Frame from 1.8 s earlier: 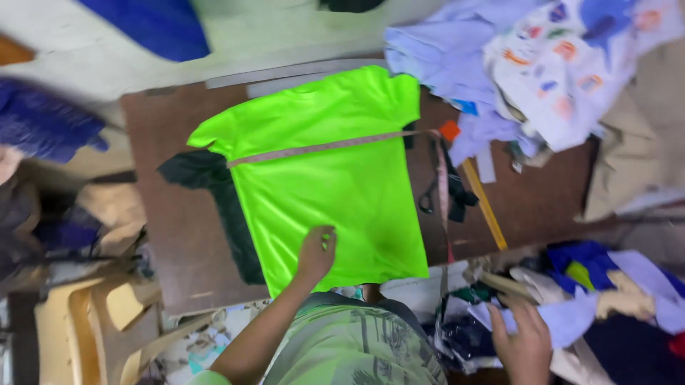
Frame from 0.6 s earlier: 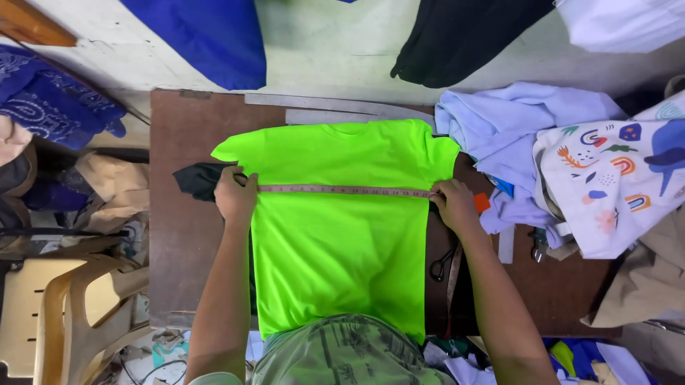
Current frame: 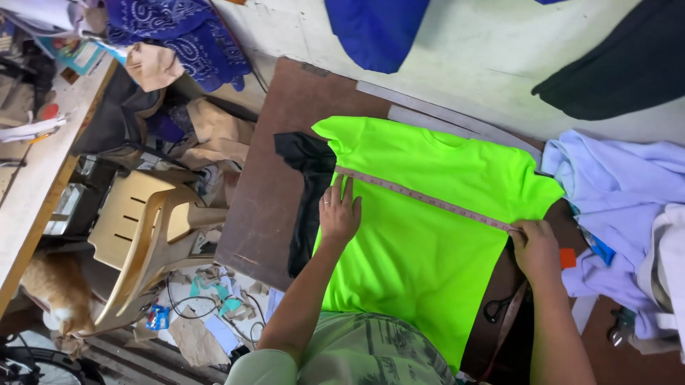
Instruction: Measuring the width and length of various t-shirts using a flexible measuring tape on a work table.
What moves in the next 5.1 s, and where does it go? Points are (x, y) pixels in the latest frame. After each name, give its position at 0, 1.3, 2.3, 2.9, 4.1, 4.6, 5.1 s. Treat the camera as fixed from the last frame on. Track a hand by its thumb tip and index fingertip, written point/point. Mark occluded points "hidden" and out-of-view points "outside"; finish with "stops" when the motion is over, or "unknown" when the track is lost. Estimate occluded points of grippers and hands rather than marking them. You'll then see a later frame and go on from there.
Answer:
neon green t-shirt: (417, 230) (417, 230) (414, 224) (412, 222) (412, 222) (412, 222) outside
pink measuring tape: (426, 199) (431, 201) (440, 200) (411, 290) (379, 313) (377, 314) (557, 382)
left hand: (357, 196)/(349, 178) (354, 192)/(346, 171) (341, 232)/(342, 214) (401, 373)/(408, 360) (296, 274)/(291, 271) (295, 272)/(290, 272) outside
right hand: (508, 231)/(513, 222) (523, 231)/(519, 228) (488, 279)/(494, 279) (427, 368)/(420, 358) (467, 358)/(470, 350) (465, 359)/(469, 353) (605, 365)/(597, 352)

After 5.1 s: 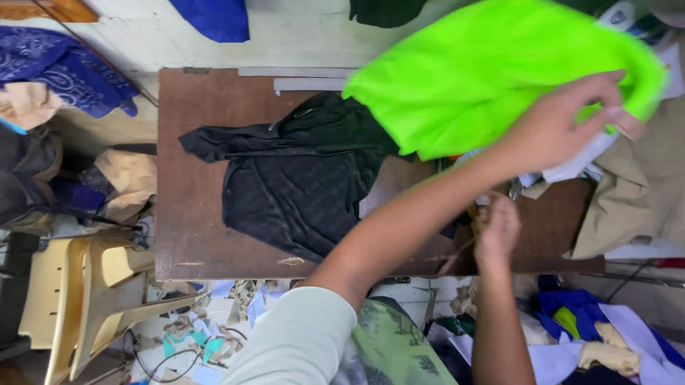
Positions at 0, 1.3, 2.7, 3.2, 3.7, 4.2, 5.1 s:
neon green t-shirt: (498, 73) (474, 96) stops
black Nike t-shirt: (300, 176) (298, 201) (310, 191) stops
pink measuring tape: (471, 237) (321, 275) (345, 237) (346, 238) (335, 236) (336, 213) (312, 184)
left hand: (598, 110)/(603, 108) (227, 232)/(203, 215) (218, 166)/(213, 159) (215, 172)/(210, 157) (276, 207)/(265, 180) (265, 220)/(263, 223) (232, 189)/(221, 178)
right hand: (491, 204)/(485, 199) (374, 230)/(377, 220) (378, 196)/(383, 174) (379, 200)/(381, 176) (367, 214)/(362, 204) (395, 214)/(393, 205) (388, 191)/(391, 186)

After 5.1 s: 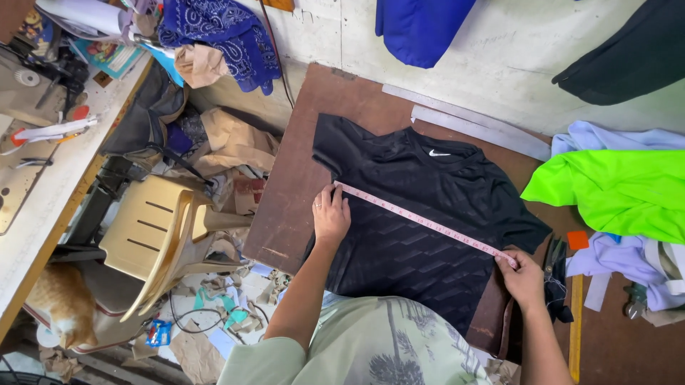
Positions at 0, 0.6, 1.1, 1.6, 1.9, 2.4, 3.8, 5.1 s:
left hand: (345, 199)/(340, 185) (346, 200)/(339, 184) (348, 198)/(342, 182) (344, 199)/(339, 183) (329, 182)/(325, 178) (327, 172)/(324, 168) (349, 208)/(339, 186) (348, 209)/(340, 188)

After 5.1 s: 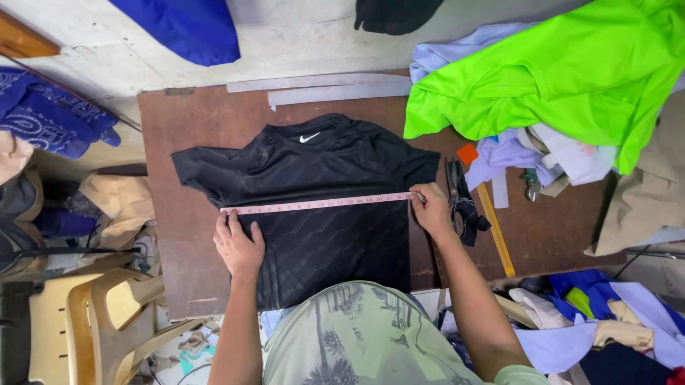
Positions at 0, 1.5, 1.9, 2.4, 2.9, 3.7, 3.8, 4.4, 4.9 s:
pink measuring tape: (319, 203) (311, 208) (352, 286) (331, 282) (327, 285) (332, 287) (332, 287) (324, 288) (325, 289)
left hand: (255, 225)/(234, 210) (338, 292)/(329, 258) (268, 301)/(263, 306) (237, 301)/(231, 299) (235, 295)/(229, 297) stops
right hand: (412, 194)/(410, 186) (369, 285)/(362, 284) (436, 273)/(432, 270) (415, 270)/(416, 263) (418, 277)/(417, 271) stops

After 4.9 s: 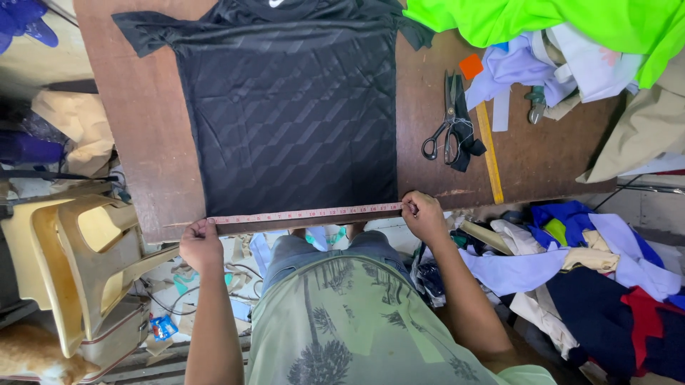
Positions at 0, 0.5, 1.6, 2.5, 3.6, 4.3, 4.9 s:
black Nike t-shirt: (291, 107) (291, 107) (299, 123) (296, 116) stops
pink measuring tape: (308, 214) (309, 211) (376, 174) (376, 138) (305, 106) (291, 90) (296, 87)
left hand: (212, 221)/(208, 224) (209, 222)/(205, 228) (190, 131)/(181, 128) (313, 168)/(321, 175) (241, 124)/(226, 112) (221, 103)/(198, 91) (219, 103)/(204, 90)
right hand: (403, 206)/(403, 202) (400, 205)/(401, 198) (382, 123)/(386, 114) (428, 111)/(424, 99) (393, 90)/(400, 98) (381, 79)/(389, 82) (402, 79)/(405, 73)

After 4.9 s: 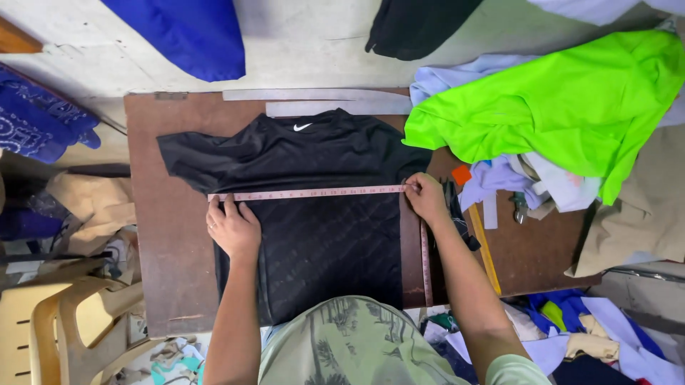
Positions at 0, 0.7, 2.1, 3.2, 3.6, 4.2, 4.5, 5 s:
neon green t-shirt: (551, 107) (551, 107) (551, 107) (468, 195) (453, 197) (447, 204) (449, 209) (451, 208)
black Nike t-shirt: (308, 212) (308, 212) (297, 204) (261, 187) stops
pink measuring tape: (312, 192) (317, 192) (582, 197) (448, 279) (453, 264) (413, 271) (406, 263) (409, 289)
left hand: (242, 205)/(230, 195) (240, 205)/(230, 196) (303, 228)/(293, 189) (399, 234)/(389, 237) (391, 218)/(383, 214) (376, 262)/(361, 234) (369, 261)/(366, 245) (377, 271)/(384, 251)
right hand: (404, 186)/(407, 182) (405, 186)/(407, 182) (566, 191)/(554, 204) (453, 290)/(442, 292) (442, 269)/(449, 271) (411, 270)/(420, 259) (410, 260)/(416, 252) (422, 280)/(414, 266)

